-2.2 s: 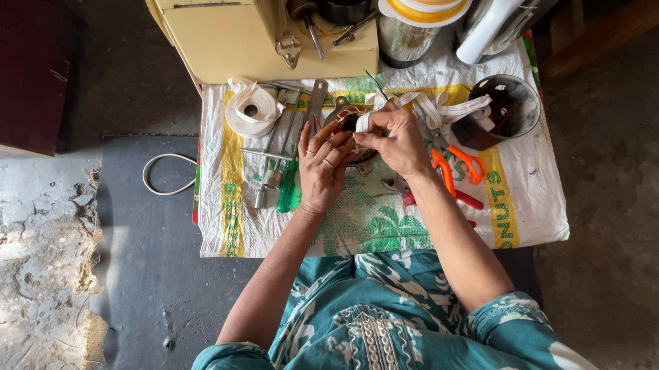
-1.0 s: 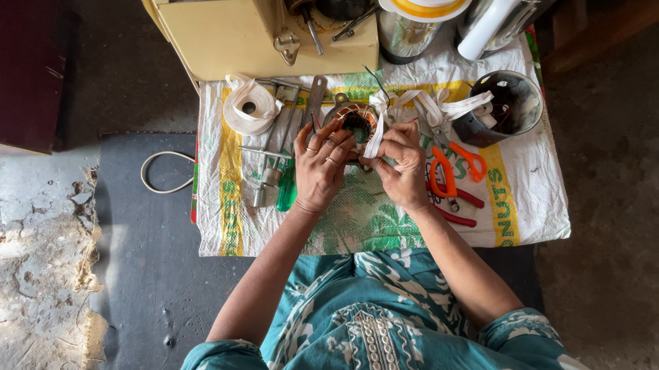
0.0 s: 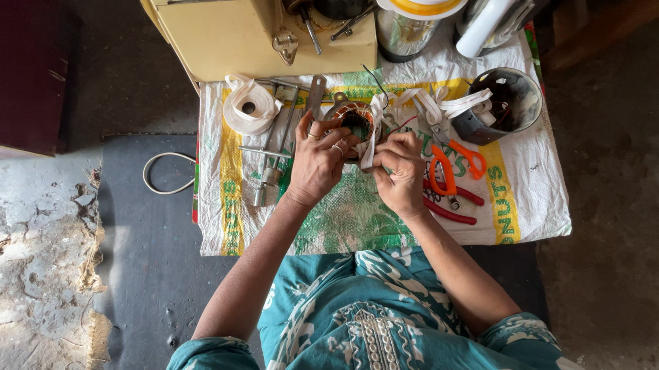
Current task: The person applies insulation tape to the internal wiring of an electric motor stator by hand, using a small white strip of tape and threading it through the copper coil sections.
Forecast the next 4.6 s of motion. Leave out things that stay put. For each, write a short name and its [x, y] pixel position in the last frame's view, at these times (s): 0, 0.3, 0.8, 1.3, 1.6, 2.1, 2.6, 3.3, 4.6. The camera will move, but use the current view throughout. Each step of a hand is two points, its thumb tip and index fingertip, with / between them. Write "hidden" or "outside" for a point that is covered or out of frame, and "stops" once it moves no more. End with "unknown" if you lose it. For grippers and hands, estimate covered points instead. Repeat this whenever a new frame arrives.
left hand: [348, 154]/[356, 138] [353, 159]/[359, 139] [353, 158]/[359, 136] [357, 154]/[362, 139] [356, 154]/[356, 116] [354, 156]/[356, 134] [352, 155]/[358, 142] [362, 147]/[358, 138] [364, 147]/[360, 143]
right hand: [371, 164]/[366, 164] [368, 164]/[365, 163] [365, 163]/[366, 161] [369, 163]/[372, 161] [372, 143]/[370, 139] [363, 145]/[363, 143] [380, 161]/[379, 164] [379, 163]/[376, 163] [385, 183]/[389, 181]

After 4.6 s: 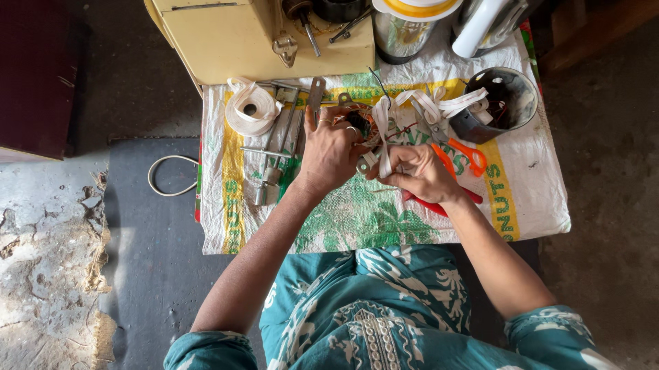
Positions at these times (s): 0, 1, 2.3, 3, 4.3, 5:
white insulation tape strip: [382, 121] [386, 159] [380, 160] [384, 158] [418, 102] [418, 97]
right hand: [384, 182]/[388, 180] [393, 153]/[391, 154] [367, 164]/[365, 160] [368, 163]/[364, 157] [360, 165]/[361, 166] [426, 101]/[428, 93]

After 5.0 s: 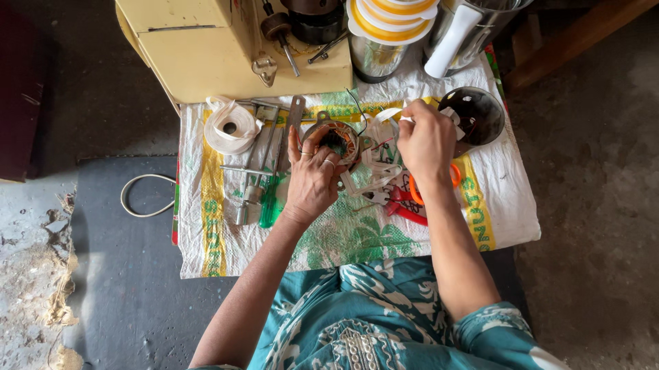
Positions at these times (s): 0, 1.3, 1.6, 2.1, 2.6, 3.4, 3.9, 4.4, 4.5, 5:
white insulation tape strip: [396, 115] [368, 205] stops
right hand: [405, 119]/[406, 112] [423, 117]/[418, 109] [411, 127]/[415, 109] [429, 104]/[423, 98] [428, 123]/[431, 119] [388, 184]/[384, 178] [390, 184]/[386, 182] [377, 182]/[372, 182] stops

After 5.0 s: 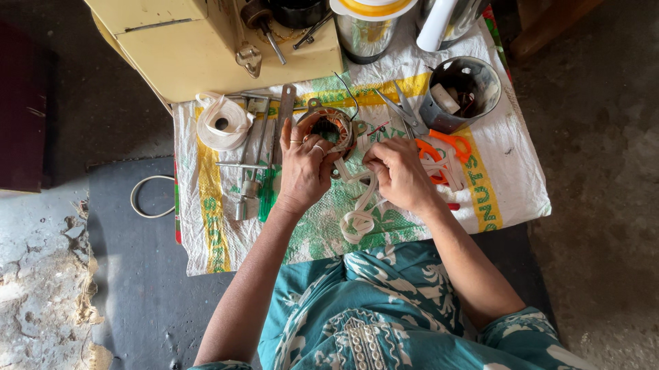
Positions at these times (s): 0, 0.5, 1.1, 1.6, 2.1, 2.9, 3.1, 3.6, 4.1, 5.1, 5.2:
white insulation tape strip: [369, 189] [368, 190] [363, 182] [361, 182] [360, 182] [361, 182] [360, 183] stops
left hand: [337, 152]/[331, 149] [336, 150]/[331, 149] [316, 145]/[317, 138] [317, 142]/[318, 134] [319, 144]/[319, 136] [314, 148]/[319, 135] [316, 146]/[319, 133] [318, 146]/[320, 134] [330, 152]/[327, 143] [334, 157]/[332, 149] [333, 156]/[331, 145]
right hand: [376, 165]/[369, 165] [370, 162]/[369, 162] [365, 160]/[368, 163] [354, 159]/[357, 160] [354, 157]/[355, 159] [352, 156]/[356, 158] [352, 156]/[355, 159] [347, 159]/[350, 162] [350, 168]/[351, 166] [334, 133]/[324, 138] [339, 134]/[330, 140]

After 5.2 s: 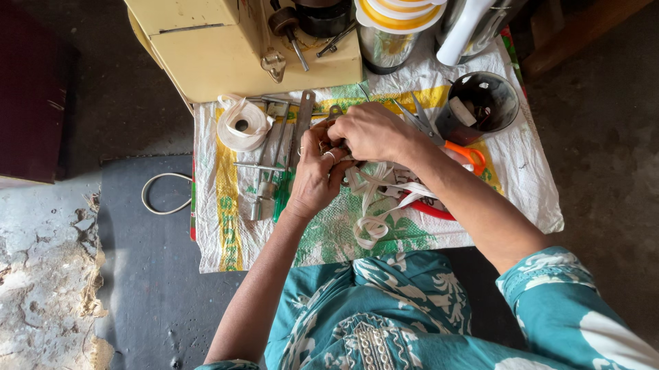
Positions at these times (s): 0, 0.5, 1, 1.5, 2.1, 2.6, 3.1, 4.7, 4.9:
white insulation tape strip: [371, 191] [370, 189] [370, 190] [373, 190] [374, 188] [376, 182] [374, 175] [380, 143] [375, 165]
right hand: [356, 139]/[346, 145] [353, 138]/[347, 141] [348, 136]/[347, 139] [337, 130]/[338, 124] [327, 139]/[332, 127] [370, 80]/[368, 94] [429, 60]/[423, 65] [480, 31]/[478, 27] [371, 121]/[366, 111]

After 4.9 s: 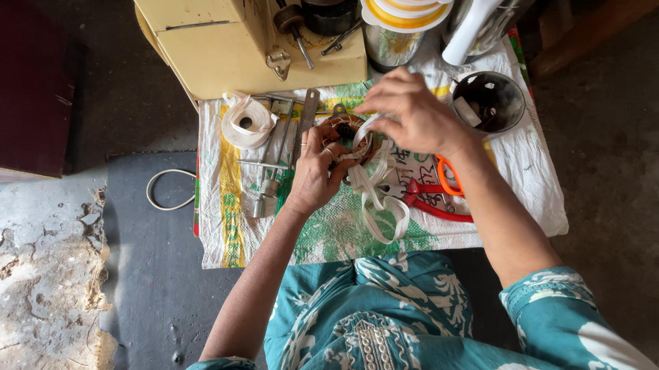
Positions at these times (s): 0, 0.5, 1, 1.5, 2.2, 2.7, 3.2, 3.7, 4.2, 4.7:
white insulation tape strip: [376, 164] [368, 171] [376, 123] [372, 160] [401, 99] [367, 145] [359, 121] [376, 125] [371, 137] [372, 141]
right hand: [373, 120]/[368, 110] [361, 102]/[367, 104] [452, 38]/[452, 28] [352, 137]/[356, 135] [470, 22]/[468, 31] [363, 139]/[358, 136] [359, 104]/[365, 105] [389, 140]/[386, 131] [377, 164]/[376, 154] [382, 166]/[380, 154]

